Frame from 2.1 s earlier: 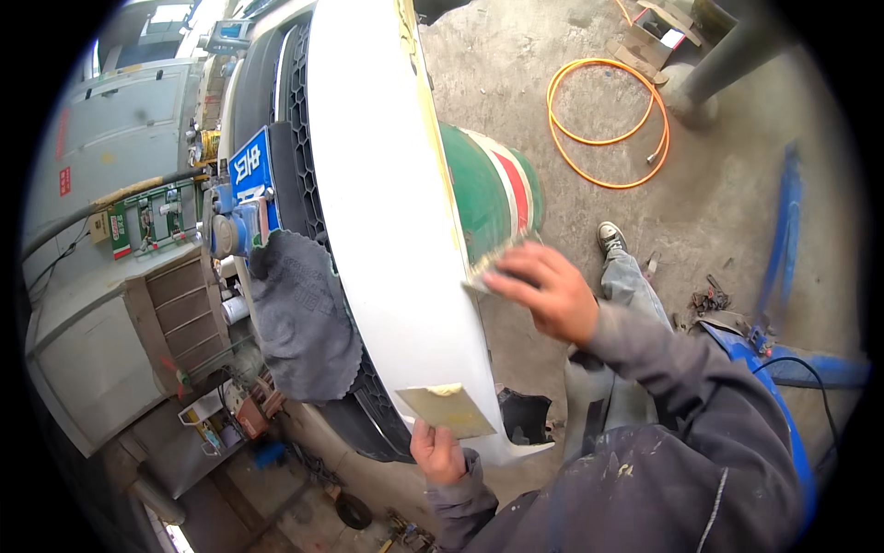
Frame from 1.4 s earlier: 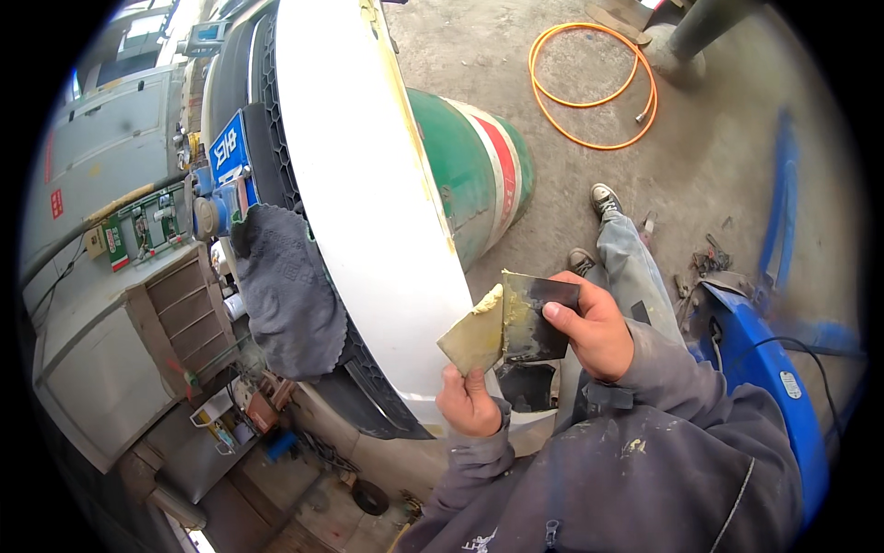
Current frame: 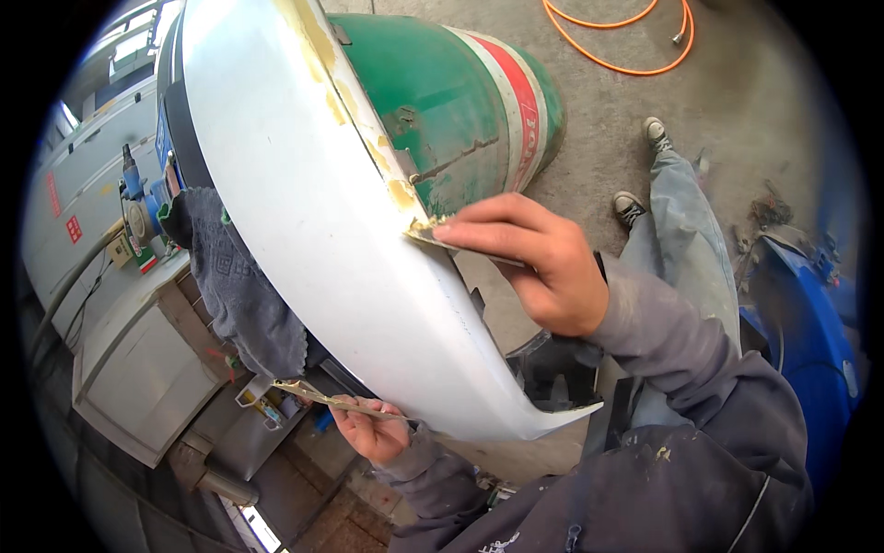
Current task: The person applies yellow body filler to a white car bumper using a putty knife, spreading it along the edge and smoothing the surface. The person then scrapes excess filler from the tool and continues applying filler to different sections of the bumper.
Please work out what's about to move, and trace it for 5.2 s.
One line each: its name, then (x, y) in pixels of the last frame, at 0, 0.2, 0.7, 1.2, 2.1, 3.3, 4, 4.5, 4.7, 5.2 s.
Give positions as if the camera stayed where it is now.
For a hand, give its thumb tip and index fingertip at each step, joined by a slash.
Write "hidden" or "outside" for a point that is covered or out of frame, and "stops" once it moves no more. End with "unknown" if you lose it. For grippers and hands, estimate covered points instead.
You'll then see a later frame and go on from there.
dark metal putty scraper: (467, 246) (499, 307) (515, 335) (534, 348) (523, 345) (460, 208) (471, 243) (442, 194) (414, 94) (391, 117)
left hand: (354, 414)/(335, 393) (357, 416)/(345, 399) (354, 422)/(342, 406) (357, 418)/(345, 409) (360, 413)/(344, 398) (362, 409)/(345, 388) stops
right hand: (516, 253)/(452, 234) (531, 320)/(486, 313) (526, 367)/(498, 360) (548, 371)/(514, 367) (537, 366)/(499, 365) (501, 246)/(448, 214) (511, 270)/(452, 255) (472, 216)/(411, 189) (469, 126)/(402, 86) (444, 143)/(374, 104)

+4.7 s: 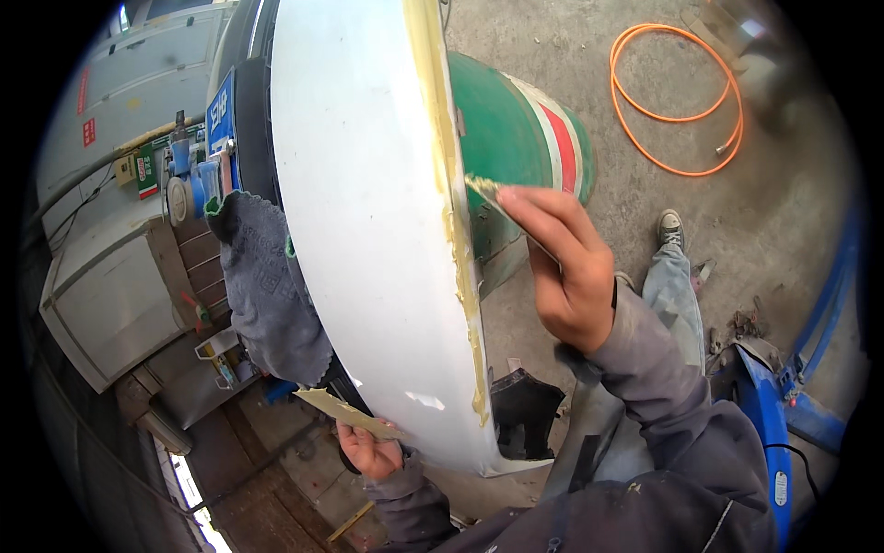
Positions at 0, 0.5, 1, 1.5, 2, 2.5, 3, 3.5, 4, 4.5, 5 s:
dark metal putty scraper: (508, 214) (483, 228) (486, 296) (512, 434) (536, 445) (526, 483) (492, 393) (511, 502) (517, 418) (518, 395) (517, 274)
yellow filler-coated metal plate: (348, 415) (351, 411) (346, 419) (359, 419) (461, 480) (500, 479) (423, 478) (465, 476) (426, 473) stops
left hand: (356, 426)/(340, 404) (358, 425)/(341, 402) (359, 433)/(340, 411) (367, 433)/(349, 407) (443, 492)/(449, 474) (475, 489)/(482, 472) (418, 492)/(420, 471) (452, 489)/(460, 472) (423, 488)/(423, 465) stops
right hand: (539, 254)/(505, 212) (514, 260)/(478, 220) (501, 320)/(474, 297) (529, 444)/(500, 443) (557, 447)/(529, 432) (541, 492)/(526, 466) (524, 403)/(476, 397) (533, 506)/(483, 506) (535, 432)/(494, 427) (541, 415)/(505, 403) (570, 306)/(522, 274)

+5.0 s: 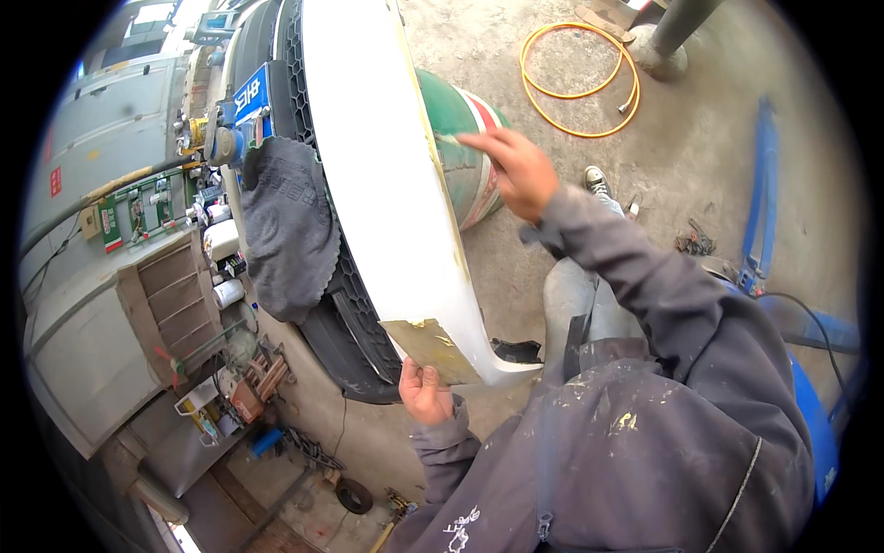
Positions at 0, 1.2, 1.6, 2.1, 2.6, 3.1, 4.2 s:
dark metal putty scraper: (463, 144) (450, 167) (528, 133) outside outside outside outside
yellow filler-coated metal plate: (430, 350) (406, 337) (408, 331) (419, 321) (375, 302) (350, 263) (348, 248)
left hand: (429, 367)/(424, 344) (411, 353)/(401, 330) (409, 347)/(401, 324) (422, 338)/(410, 317) (381, 317)/(365, 301) (349, 274)/(341, 259) (348, 262)/(339, 248)
right hand: (499, 161)/(465, 140) (475, 184)/(439, 166) (534, 131)/(520, 107) outside outside outside outside

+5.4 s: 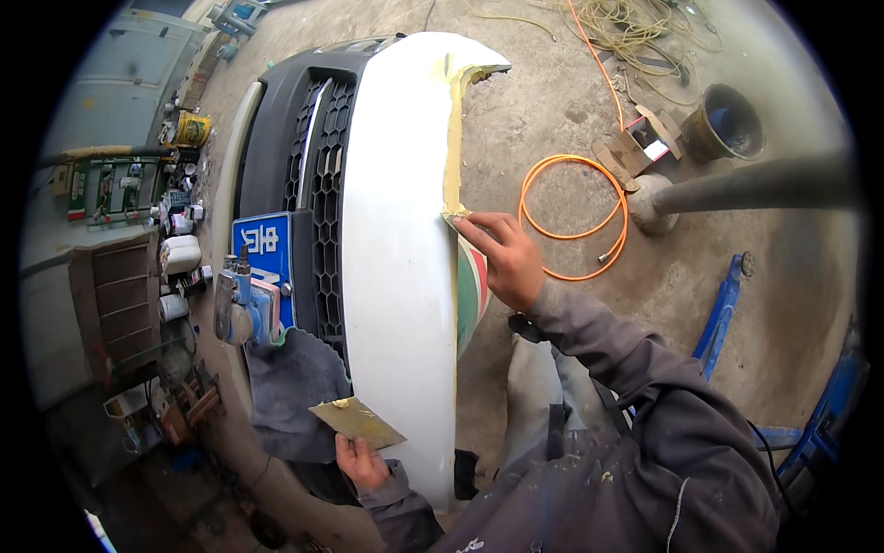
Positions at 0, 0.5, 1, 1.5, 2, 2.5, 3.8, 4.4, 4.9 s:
dark metal putty scraper: (466, 225) (533, 291) (585, 324) (577, 260) (499, 53) (467, 94) (455, 81) (475, 291) (513, 251)
yellow filler-coated metal plate: (356, 422) (426, 404) (517, 357) (583, 313) (356, 375) (374, 389) (373, 381) (388, 406) (422, 391)
left hand: (359, 438)/(350, 420) (418, 418)/(416, 397) (490, 377)/(496, 361) (570, 323)/(585, 296) (364, 391)/(350, 368) (370, 403)/(356, 381) (377, 398)/(375, 383) (392, 423)/(385, 406) (418, 411)/(414, 393)
right hand: (495, 249)/(461, 221) (561, 305)/(521, 283) (606, 339)/(577, 321) (584, 262)/(538, 247) (509, 63)/(491, 48) (491, 110)/(463, 92) (487, 90)/(450, 80) (493, 311)/(450, 304) (527, 248)/(492, 233)

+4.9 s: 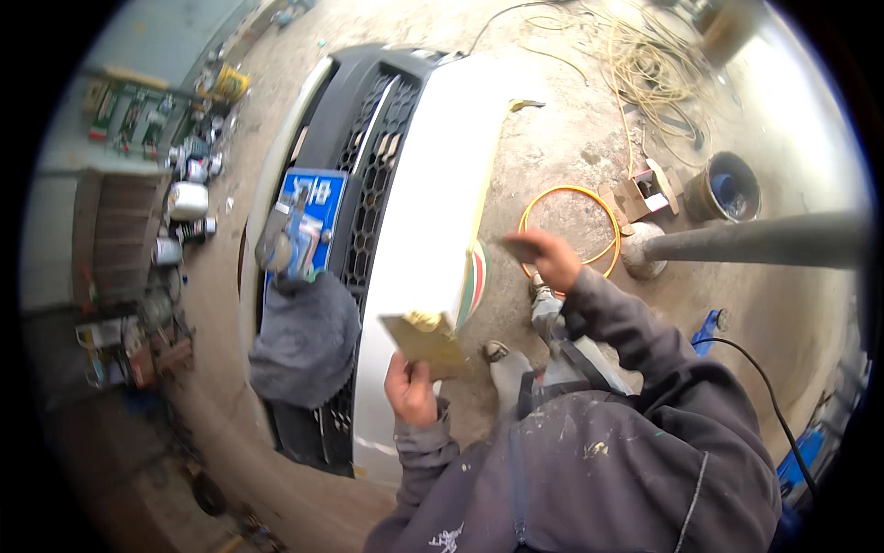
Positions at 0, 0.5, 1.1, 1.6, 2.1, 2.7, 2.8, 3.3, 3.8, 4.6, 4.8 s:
dark metal putty scraper: (519, 249) (493, 160) (504, 308) (522, 157) (500, 206) (520, 118) (513, 122) (499, 148) (482, 255) (562, 317) (575, 307)
yellow filler-coated metal plate: (427, 344) (378, 377) (459, 342) (380, 337) (366, 340) (365, 343) (367, 342) (366, 340) (375, 338) (486, 323) (486, 350)
left hand: (420, 362)/(419, 345) (382, 389)/(373, 370) (444, 356)/(446, 345) (381, 354)/(375, 334) (369, 354)/(359, 335) (372, 356)/(361, 339) (374, 356)/(363, 338) (374, 355)/(362, 334) (379, 353)/(367, 330) (483, 335)/(488, 323) (491, 351)/(503, 362)
right hand: (530, 249)/(506, 231) (511, 177)/(489, 151) (520, 317)/(495, 296) (530, 176)/(514, 154) (516, 219)/(500, 191) (518, 130)/(521, 110) (514, 134)/(515, 113) (508, 170)/(503, 145) (496, 272)/(484, 249) (573, 311)/(564, 289) (587, 288)/(570, 271)

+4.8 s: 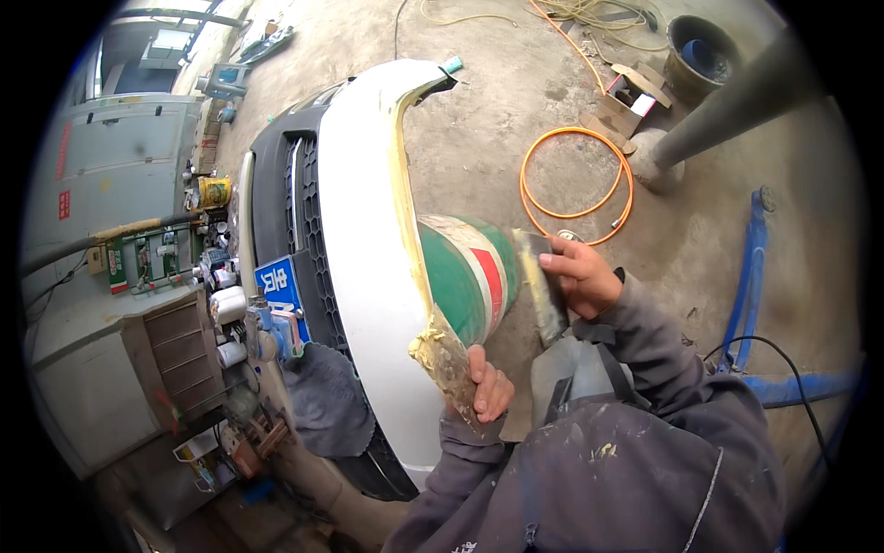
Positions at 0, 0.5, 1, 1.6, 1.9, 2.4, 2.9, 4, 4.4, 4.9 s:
dark metal putty scraper: (541, 285) (518, 369) (478, 348) (444, 102) (450, 121) (460, 95) (450, 103) (443, 123) (449, 86) (436, 93)
yellow filler-coated metal plate: (449, 371) (490, 375) (443, 370) (340, 348) (337, 347) (341, 345) (337, 343) (325, 368) stops
left hand: (454, 370)/(474, 375) (476, 362)/(492, 336) (429, 382)/(435, 380) (345, 357)/(333, 341) (343, 356)/(330, 341) (345, 354)/(333, 340) (343, 353)/(331, 339) (338, 376)/(321, 363) stops
right hand: (542, 259)/(523, 244) (540, 340)/(528, 308) (510, 348)/(484, 340) (449, 105)/(448, 93) (464, 106)/(456, 108) (472, 85)/(468, 93) (454, 101)/(454, 97) (452, 114)/(447, 113) (454, 104)/(451, 84) (439, 118)/(433, 89)

